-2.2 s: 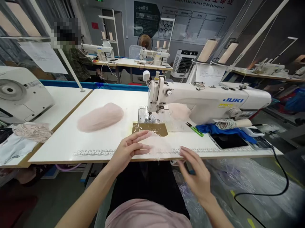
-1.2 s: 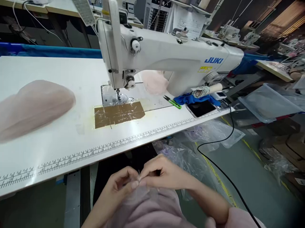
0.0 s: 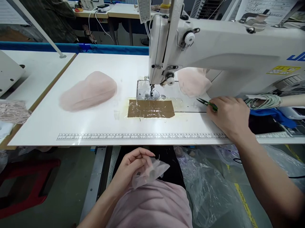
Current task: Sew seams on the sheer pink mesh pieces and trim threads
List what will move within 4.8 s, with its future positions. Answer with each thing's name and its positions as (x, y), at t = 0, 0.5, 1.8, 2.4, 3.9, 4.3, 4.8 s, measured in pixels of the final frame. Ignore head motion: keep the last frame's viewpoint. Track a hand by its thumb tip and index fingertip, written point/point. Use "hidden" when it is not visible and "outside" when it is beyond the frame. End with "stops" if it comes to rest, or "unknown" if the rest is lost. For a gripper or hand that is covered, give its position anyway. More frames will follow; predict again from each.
sheer pink mesh piece: (150, 171) (140, 165) (147, 177) (146, 175) (146, 172) stops
green and black thread snips: (211, 106) (168, 163) (169, 169) (171, 164) (165, 171) stops
left hand: (148, 158)/(153, 156) (144, 169)/(147, 170) (152, 174)/(143, 173) (144, 177)/(136, 175) (153, 164)/(145, 175) (153, 164)/(145, 175) (153, 165)/(150, 173)
right hand: (213, 104)/(210, 105) (164, 166)/(162, 165) (159, 167)/(159, 162) (163, 161)/(160, 159) (162, 172)/(159, 162) stops

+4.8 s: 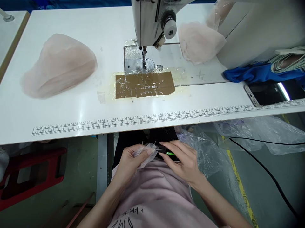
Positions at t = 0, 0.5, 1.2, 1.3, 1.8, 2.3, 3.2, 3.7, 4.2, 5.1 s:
sheer pink mesh piece: (146, 155) (146, 155) (146, 156) (146, 156) (147, 156) (147, 156) (148, 155) (149, 155) (151, 156) (152, 157)
green and black thread snips: (167, 152) (167, 152) (167, 152) (167, 152) (164, 151) (167, 155) (178, 151) (173, 152) (194, 143) (184, 147)
left hand: (152, 149)/(150, 157) (152, 150)/(150, 156) (151, 150)/(148, 158) (152, 150)/(147, 159) (153, 149)/(148, 160) (153, 149)/(150, 158) (152, 150)/(148, 159) (156, 149)/(153, 159) (156, 149)/(154, 158) (157, 152)/(155, 160)
right hand: (163, 153)/(160, 144) (163, 152)/(160, 143) (162, 153)/(161, 144) (162, 152)/(161, 144) (164, 152)/(160, 147) (163, 155)/(160, 147) (169, 153)/(169, 149) (162, 148)/(164, 151) (180, 140)/(178, 132) (165, 145)/(158, 143)

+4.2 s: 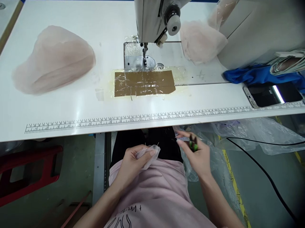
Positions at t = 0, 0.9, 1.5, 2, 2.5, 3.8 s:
sheer pink mesh piece: (150, 156) (150, 157) (148, 155) (147, 159) (147, 160) (142, 169)
green and black thread snips: (193, 144) (183, 147) (176, 149) (163, 151) (161, 150) (155, 157)
left hand: (155, 149)/(153, 158) (156, 152)/(154, 160) (146, 148)/(147, 149) (146, 147)/(149, 150) (147, 146)/(149, 152) (152, 154)/(146, 165)
right hand: (179, 140)/(177, 132) (164, 145)/(157, 143) (163, 147)/(163, 150) (160, 151)/(156, 139) (159, 151)/(154, 141) (157, 158)/(152, 152)

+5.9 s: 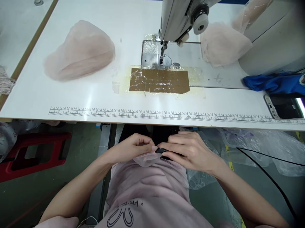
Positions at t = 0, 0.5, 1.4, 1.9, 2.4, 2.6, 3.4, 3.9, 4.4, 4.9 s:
sheer pink mesh piece: (147, 159) (147, 158) (150, 155) (151, 155) (153, 152) (154, 151) (154, 150) (156, 151) stops
green and black thread snips: (163, 151) (164, 151) (168, 149) (169, 147) (173, 146) (173, 148) (173, 145) (176, 140) (169, 145) (168, 145)
left hand: (159, 148)/(153, 156) (161, 148)/(154, 157) (159, 141)/(157, 153) (159, 140)/(156, 151) (160, 138)/(157, 148) (160, 137)/(158, 147) (159, 143)/(159, 146) (158, 142)/(158, 149) (156, 142)/(159, 145) (155, 141)/(159, 144)
right hand: (165, 152)/(159, 145) (165, 152)/(158, 148) (167, 150)/(162, 141) (167, 149)/(162, 139) (160, 145)/(161, 142) (163, 143)/(161, 144) (162, 139)/(158, 140) (165, 135)/(164, 138) (163, 144)/(160, 135) (162, 145)/(160, 136)

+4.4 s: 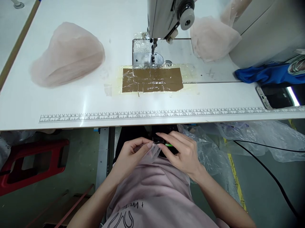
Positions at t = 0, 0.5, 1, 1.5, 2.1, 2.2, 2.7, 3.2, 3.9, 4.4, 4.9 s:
sheer pink mesh piece: (152, 153) (152, 153) (152, 154) (152, 153) (152, 153) (152, 153) (152, 154) (151, 152) (154, 154) (150, 161) (153, 152)
green and black thread snips: (166, 144) (166, 144) (166, 145) (166, 145) (167, 145) (166, 145) (166, 145) (171, 148) (183, 139) (183, 148) (181, 144)
left hand: (153, 142)/(157, 145) (152, 142)/(157, 144) (152, 142)/(156, 144) (153, 142)/(157, 144) (153, 142)/(157, 149) (153, 142)/(156, 150) (153, 142)/(155, 151) (153, 142)/(155, 150) (156, 147)/(157, 151) (152, 154)/(151, 162) (158, 147)/(161, 151)
right hand: (161, 144)/(157, 134) (160, 144)/(157, 136) (161, 144)/(157, 136) (161, 144)/(157, 136) (161, 144)/(157, 136) (161, 144)/(157, 136) (160, 144)/(157, 137) (158, 145)/(157, 142) (173, 135)/(172, 138) (178, 143)/(172, 143) (170, 140)/(169, 140)

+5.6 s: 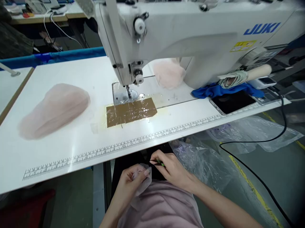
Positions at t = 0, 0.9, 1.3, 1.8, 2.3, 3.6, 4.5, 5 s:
sheer pink mesh piece: (142, 178) (146, 178) (147, 179) (146, 181) (138, 179) (139, 175) (138, 177) (135, 180)
green and black thread snips: (160, 163) (163, 161) (162, 161) (167, 164) (178, 157) (160, 157) (161, 168) (150, 173)
left hand: (149, 169)/(142, 181) (148, 175)/(142, 186) (151, 175)/(146, 187) (148, 176)/(147, 186) (142, 176)/(142, 185) (139, 173)/(139, 159) (133, 176)/(128, 189) (128, 175)/(128, 194)
right hand: (158, 162)/(152, 162) (156, 160)/(168, 168) (157, 163)/(164, 173) (154, 165)/(168, 171) (168, 152)/(177, 160) (146, 165)/(149, 167) (148, 169)/(148, 173) (139, 175)/(136, 176)

